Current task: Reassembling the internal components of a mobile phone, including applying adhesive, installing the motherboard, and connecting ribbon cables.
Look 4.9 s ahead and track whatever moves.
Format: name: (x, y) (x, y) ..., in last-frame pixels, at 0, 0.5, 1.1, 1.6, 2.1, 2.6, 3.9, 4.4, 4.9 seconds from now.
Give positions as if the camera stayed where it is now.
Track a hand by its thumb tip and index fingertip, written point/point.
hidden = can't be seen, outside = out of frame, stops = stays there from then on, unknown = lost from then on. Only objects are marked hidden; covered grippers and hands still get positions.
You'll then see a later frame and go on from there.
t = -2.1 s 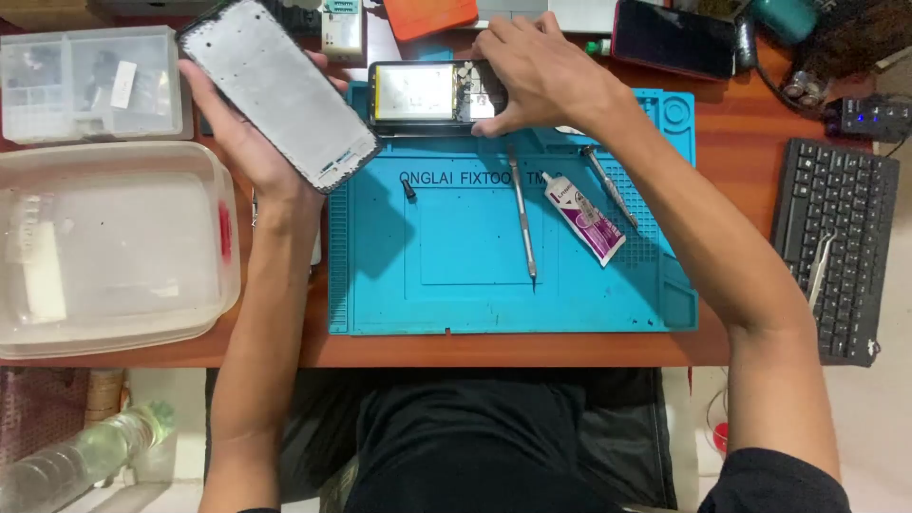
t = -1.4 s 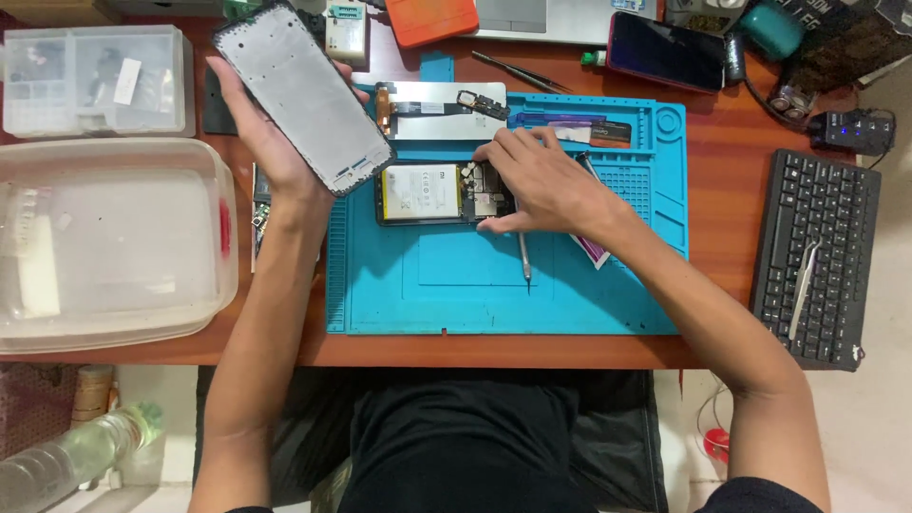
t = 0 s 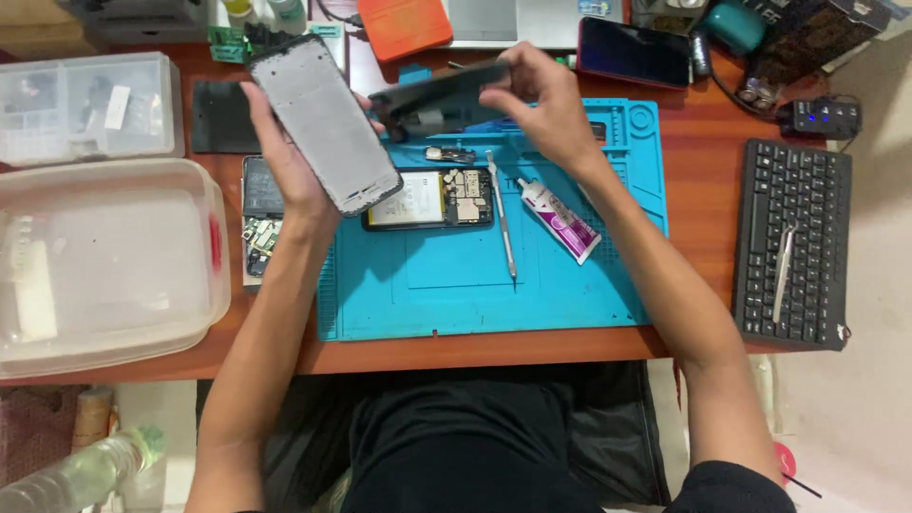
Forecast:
grey phone midframe: (325, 125) (353, 136) (386, 137) (399, 134) (372, 114) (375, 118) (396, 126) (392, 127) (388, 125)
phone display panel with ribbon cable: (442, 98) (530, 119) (565, 101) (479, 123) (458, 158) (456, 167) (500, 103) (464, 147) (459, 166)
left hand: (247, 95)/(343, 83) (292, 103)/(375, 88) (338, 112)/(390, 90) (376, 126)/(404, 96) (355, 119)/(374, 79) (363, 120)/(378, 76) (386, 133)/(394, 86) (379, 128)/(392, 87) (377, 127)/(391, 83)
right hand: (482, 94)/(491, 81) (552, 94)/(543, 81) (602, 91)/(548, 68) (481, 202)/(512, 91) (475, 225)/(501, 101) (473, 232)/(499, 104) (495, 179)/(567, 66) (477, 212)/(526, 83) (475, 227)/(506, 99)

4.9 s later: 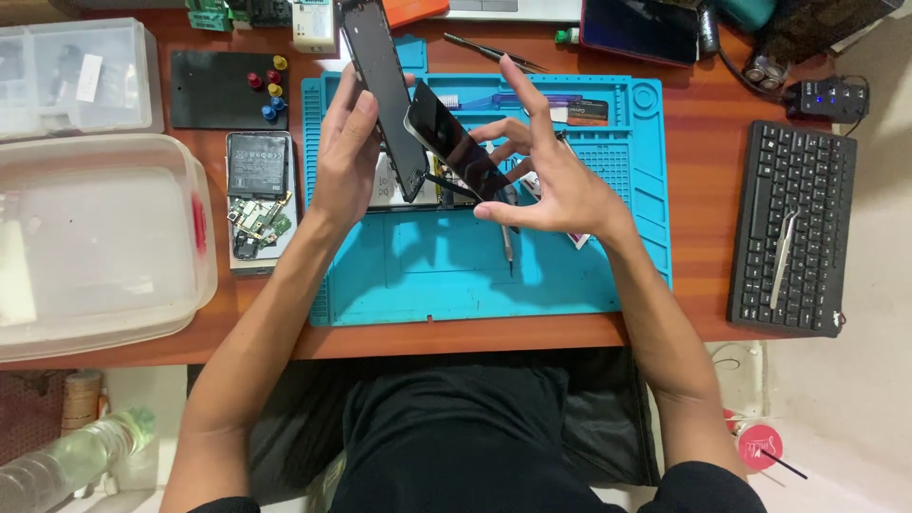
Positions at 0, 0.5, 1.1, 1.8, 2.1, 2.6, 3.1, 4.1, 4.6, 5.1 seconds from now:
grey phone midframe: (382, 97) (414, 113) (435, 130) (431, 120) (424, 116) (407, 117) (401, 128) (460, 170) (415, 134) (406, 122)
phone display panel with ribbon cable: (457, 143) (472, 102) (448, 122) (435, 117) (427, 113) (407, 117) (401, 128) (460, 170) (415, 134) (406, 122)
left hand: (370, 98)/(384, 52) (407, 117)/(412, 63) (442, 148)/(416, 62) (441, 154)/(424, 69) (441, 145)/(404, 57) (390, 101)/(390, 55) (409, 113)/(398, 64) (462, 173)/(457, 95) (421, 133)/(377, 61) (420, 126)/(364, 58)
right hand: (473, 208)/(509, 69) (464, 175)/(515, 61) (449, 187)/(454, 105) (447, 186)/(439, 119) (448, 193)/(441, 117) (448, 173)/(425, 143) (413, 221)/(414, 170) (466, 150)/(484, 135) (489, 133)/(510, 120) (443, 177)/(453, 186)

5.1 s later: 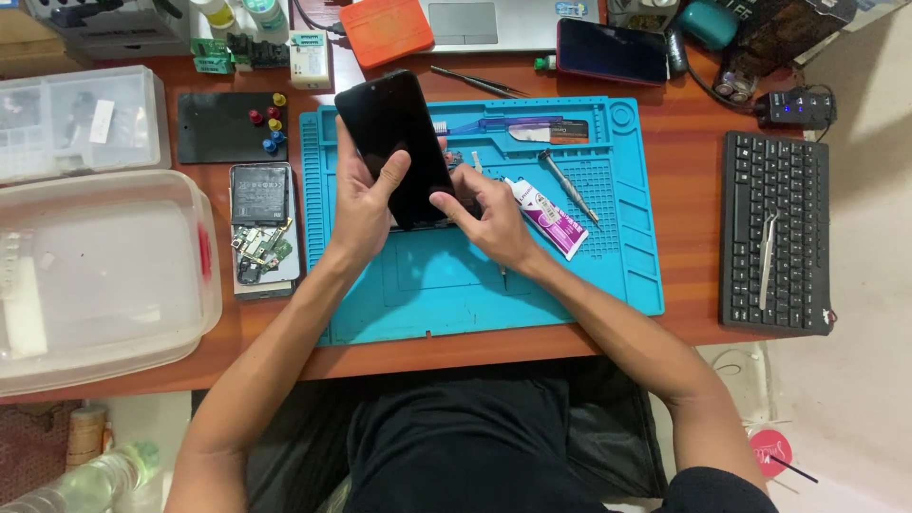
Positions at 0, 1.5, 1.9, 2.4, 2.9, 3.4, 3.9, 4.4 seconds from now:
grey phone midframe: (398, 150) (389, 149) (412, 158) (422, 147) (420, 146) (420, 148) (405, 163) (409, 163)
left hand: (410, 152)/(356, 94) (385, 130)/(428, 133) (422, 134)/(423, 145) (432, 174)/(430, 132) (446, 181)/(432, 132) (446, 176)/(431, 135) (421, 144)/(414, 133) (424, 144)/(415, 136)
right hand: (434, 198)/(444, 207) (444, 186)/(452, 176) (444, 183)/(437, 179) (457, 171)/(461, 174) (457, 172)/(460, 173) (455, 173)/(456, 173) (442, 189)/(446, 187) (446, 181)/(446, 184)

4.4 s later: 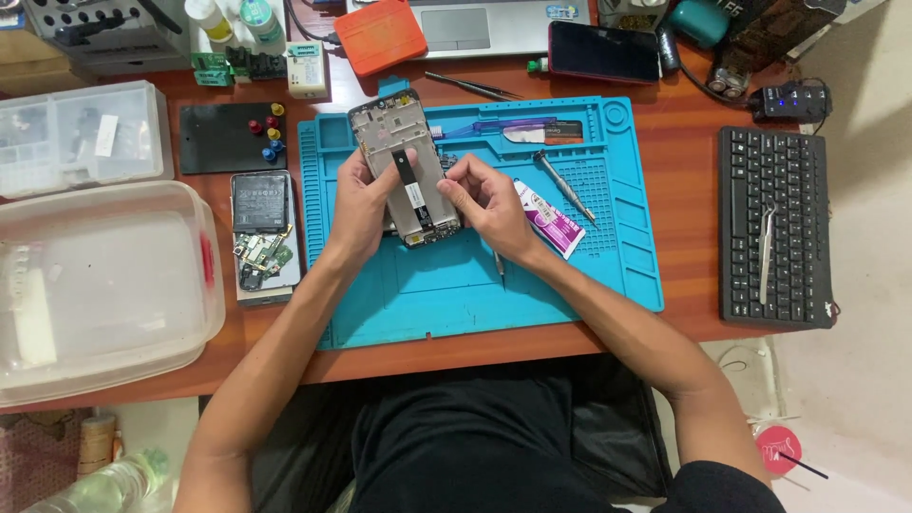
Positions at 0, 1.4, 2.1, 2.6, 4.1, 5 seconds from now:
grey phone midframe: (403, 167) (401, 164) (353, 142) (336, 156) (354, 149) (348, 128)
left hand: (417, 147)/(408, 140) (414, 159)/(405, 139) (362, 132)/(342, 98) (335, 140)/(333, 109) (385, 158)/(374, 119) (442, 213)/(440, 164)
right hand: (441, 184)/(441, 186) (436, 186)/(450, 203) (454, 174)/(463, 171) (444, 220)/(448, 172) (446, 234)/(447, 168) (451, 215)/(467, 171)

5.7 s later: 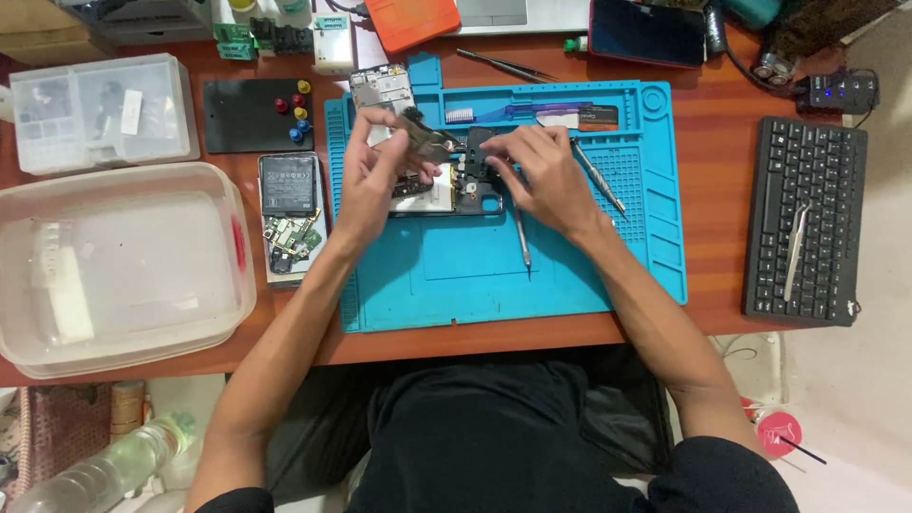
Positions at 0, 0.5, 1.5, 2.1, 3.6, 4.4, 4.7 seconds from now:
phone motherboard: (420, 140) (421, 139) (411, 150) (421, 150) (436, 148) (442, 159) (447, 167)
black plastic motherboard cover: (482, 154) (485, 160) (492, 156) (521, 138) stops
left hand: (398, 135)/(398, 126) (399, 134)/(396, 123) (413, 145)/(401, 127) (426, 158)/(417, 120) (418, 167)/(443, 129) (437, 168)/(431, 120) (444, 172)/(442, 125)
right hand: (488, 159)/(484, 147) (474, 181)/(475, 130) (460, 173)/(464, 154) (466, 168)/(473, 165) (474, 172)/(466, 163) (476, 172)/(469, 166) (471, 176)/(463, 175)

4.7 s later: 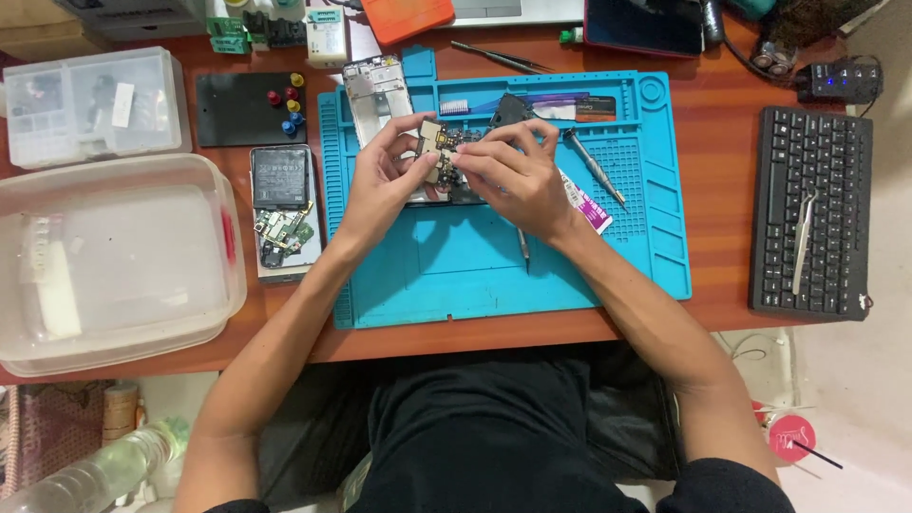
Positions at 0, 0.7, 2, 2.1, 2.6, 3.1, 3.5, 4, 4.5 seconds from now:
right hand: (465, 163)/(456, 161) (462, 170)/(452, 166) (633, 424)/(614, 452) (588, 404)/(577, 430) (519, 300)/(520, 308) (454, 161)/(461, 147) (467, 157)/(467, 156) (461, 164)/(459, 164) (458, 163)/(460, 163)

